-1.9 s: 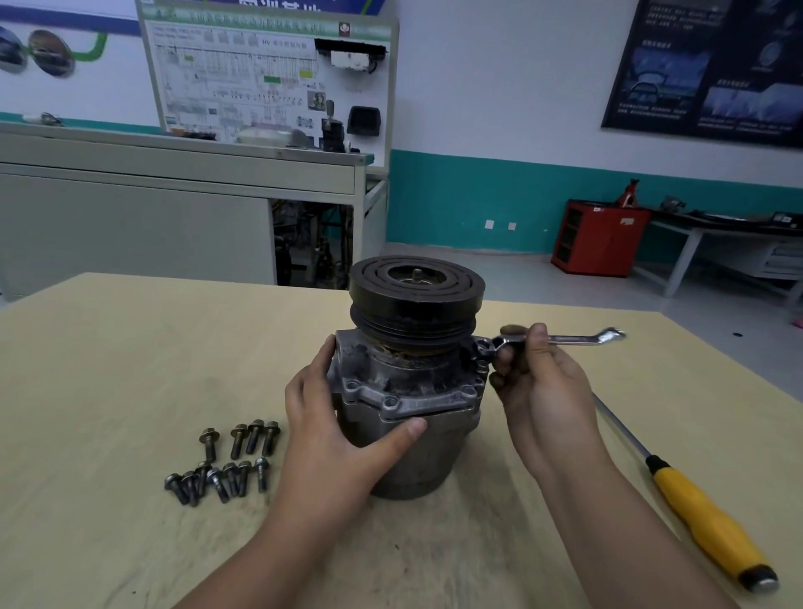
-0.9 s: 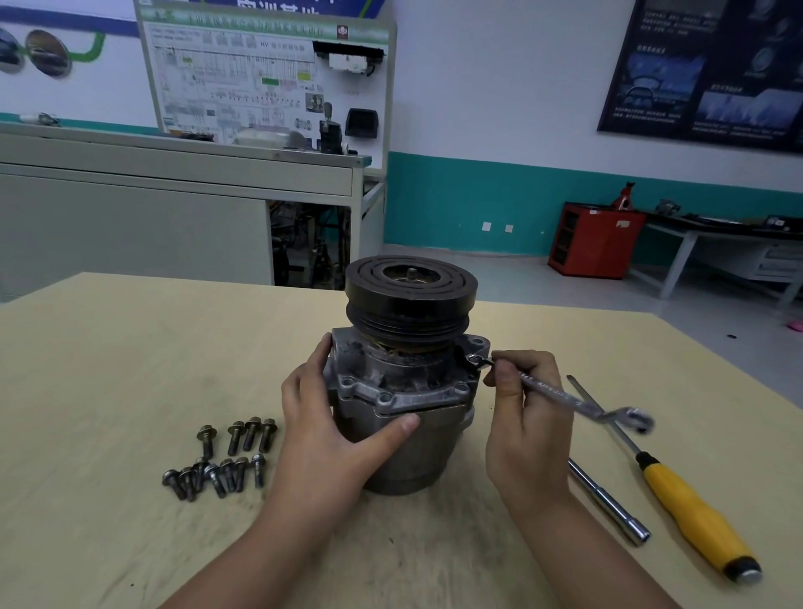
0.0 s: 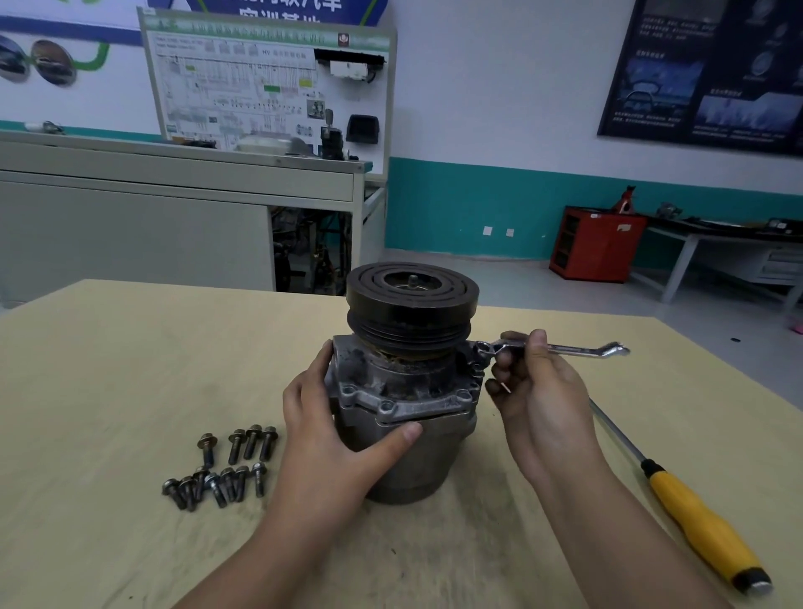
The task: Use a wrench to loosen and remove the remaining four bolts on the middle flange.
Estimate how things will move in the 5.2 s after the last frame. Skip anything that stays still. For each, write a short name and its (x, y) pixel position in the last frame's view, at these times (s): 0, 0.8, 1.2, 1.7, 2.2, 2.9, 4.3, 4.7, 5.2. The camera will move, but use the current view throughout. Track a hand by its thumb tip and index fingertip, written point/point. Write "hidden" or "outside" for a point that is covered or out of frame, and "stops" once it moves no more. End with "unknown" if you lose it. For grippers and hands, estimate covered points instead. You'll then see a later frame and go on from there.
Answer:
silver offset ring wrench: (555, 349) (536, 410) (574, 385) (549, 353) (560, 333) (573, 395) (498, 324) (579, 329) (551, 399)
right hand: (532, 330)/(502, 338) (492, 361)/(479, 371) (516, 349)/(497, 375) (511, 345)/(491, 365) (521, 314)/(512, 333) (496, 345)/(497, 376) (492, 309)/(483, 316) (560, 307)/(570, 316) (519, 357)/(527, 370)

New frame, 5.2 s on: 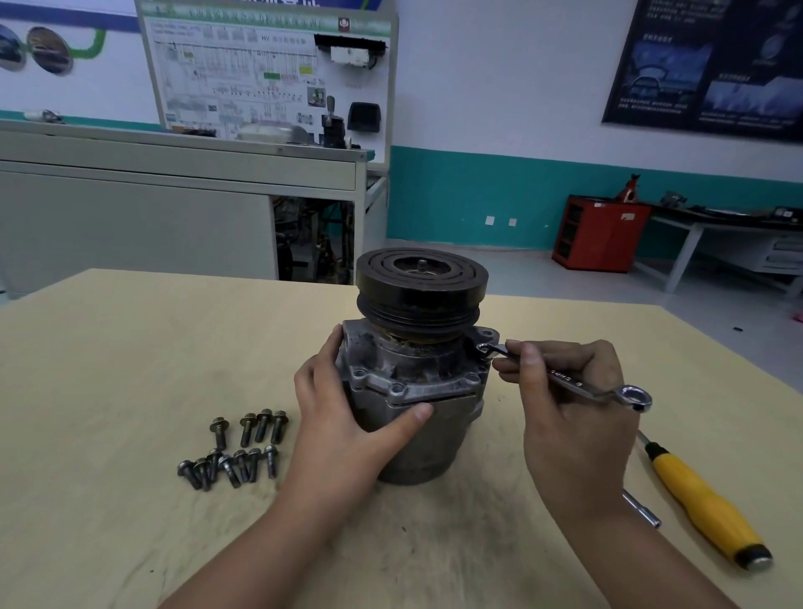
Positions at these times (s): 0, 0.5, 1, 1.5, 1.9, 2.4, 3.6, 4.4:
silver offset ring wrench: (561, 379) (545, 398) (580, 343) (519, 319) (499, 311) (532, 292) (542, 396) (586, 361)
right hand: (529, 339)/(537, 352) (510, 356)/(518, 357) (568, 321)/(575, 316) (516, 303)/(504, 314) (491, 290)/(480, 298) (522, 288)/(528, 273) (528, 370)/(523, 364) (573, 349)/(586, 337)

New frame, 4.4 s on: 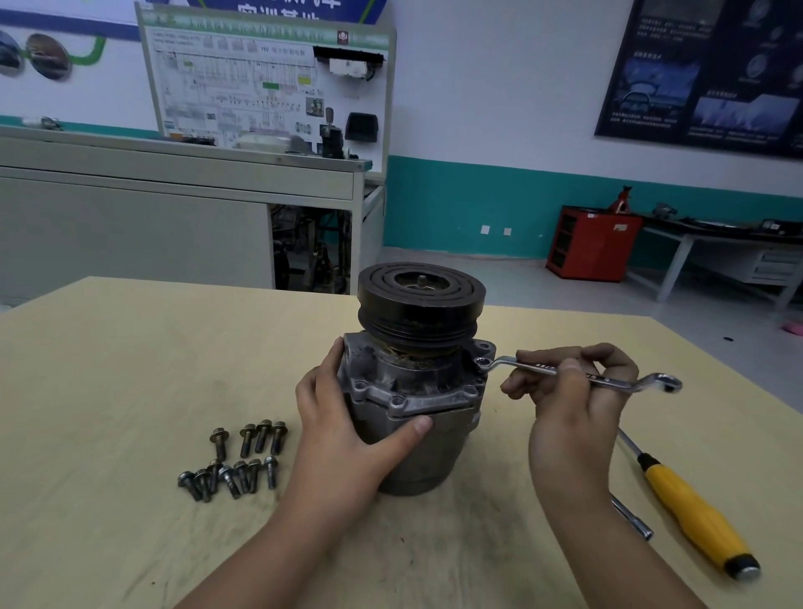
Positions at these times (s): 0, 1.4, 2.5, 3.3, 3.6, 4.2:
silver offset ring wrench: (578, 375) (584, 338) (578, 385) (509, 331) (500, 322) (584, 367)
right hand: (567, 364)/(579, 352) (577, 316)/(567, 320) (588, 377)/(609, 377) (503, 312)/(497, 321) (491, 314)/(481, 315) (526, 342)/(558, 349)

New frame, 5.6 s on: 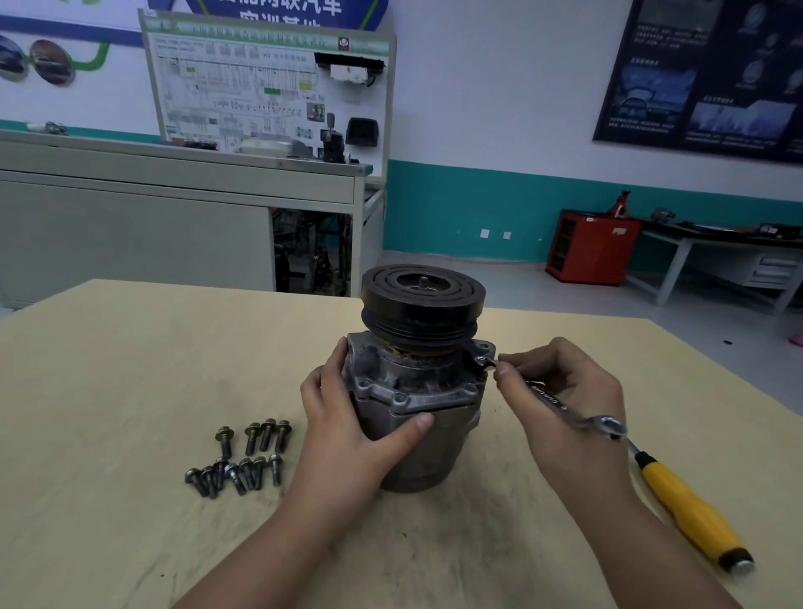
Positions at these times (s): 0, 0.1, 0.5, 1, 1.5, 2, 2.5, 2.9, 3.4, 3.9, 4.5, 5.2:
silver offset ring wrench: (548, 397) (566, 387) (559, 357) (502, 326) (516, 319) (577, 357) (528, 405) (573, 360) (512, 330) (502, 321) (591, 352) (577, 369)
right hand: (498, 363)/(509, 380) (510, 363)/(521, 372) (524, 347)/(513, 328) (496, 317)/(484, 320) (509, 314)/(506, 310) (525, 334)/(540, 345) (498, 370)/(496, 371) (545, 346)/(561, 336) (507, 325)/(501, 330) (497, 315)/(489, 312) (543, 330)/(564, 334) (540, 348)/(568, 325)

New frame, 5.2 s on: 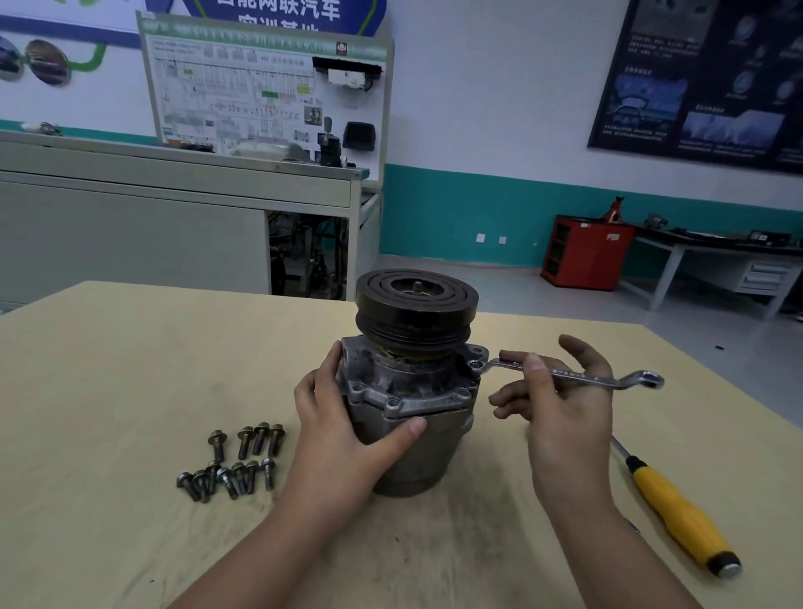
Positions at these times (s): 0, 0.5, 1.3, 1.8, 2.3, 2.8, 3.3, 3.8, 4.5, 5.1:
silver offset ring wrench: (567, 374) (515, 333) (551, 329) (542, 394) (559, 396) (529, 341) (495, 324) (577, 336) (524, 417) (554, 359)
right hand: (532, 353)/(559, 331) (510, 326)/(504, 323) (530, 316)/(532, 322) (503, 358)/(510, 367) (514, 362)/(529, 355) (518, 333)/(523, 322) (491, 317)/(485, 319) (546, 319)/(560, 329) (494, 378)/(497, 386) (530, 349)/(551, 331)

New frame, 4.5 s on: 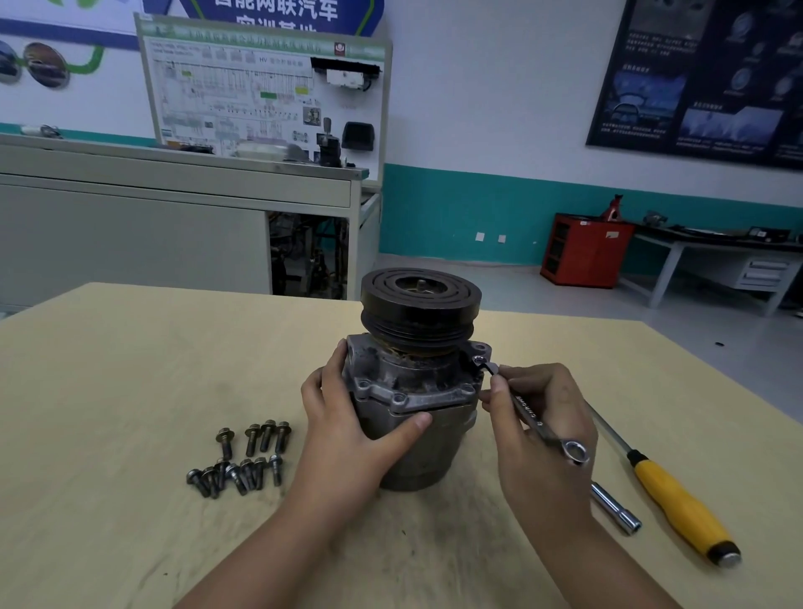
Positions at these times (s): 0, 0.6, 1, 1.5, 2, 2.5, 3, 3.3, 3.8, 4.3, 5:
silver offset ring wrench: (527, 411) (556, 354) (497, 326) (534, 302) (556, 391) (548, 396) (547, 355) (511, 333) (503, 325) (580, 337) (528, 406)
right hand: (498, 373)/(501, 382) (532, 345)/(552, 327) (494, 323)/(479, 318) (513, 304)/(519, 298) (504, 351)/(515, 366) (496, 361)/(507, 373) (516, 337)/(540, 326) (497, 321)/(501, 321) (494, 317)/(487, 318) (538, 326)/(564, 326) (488, 360)/(500, 381)

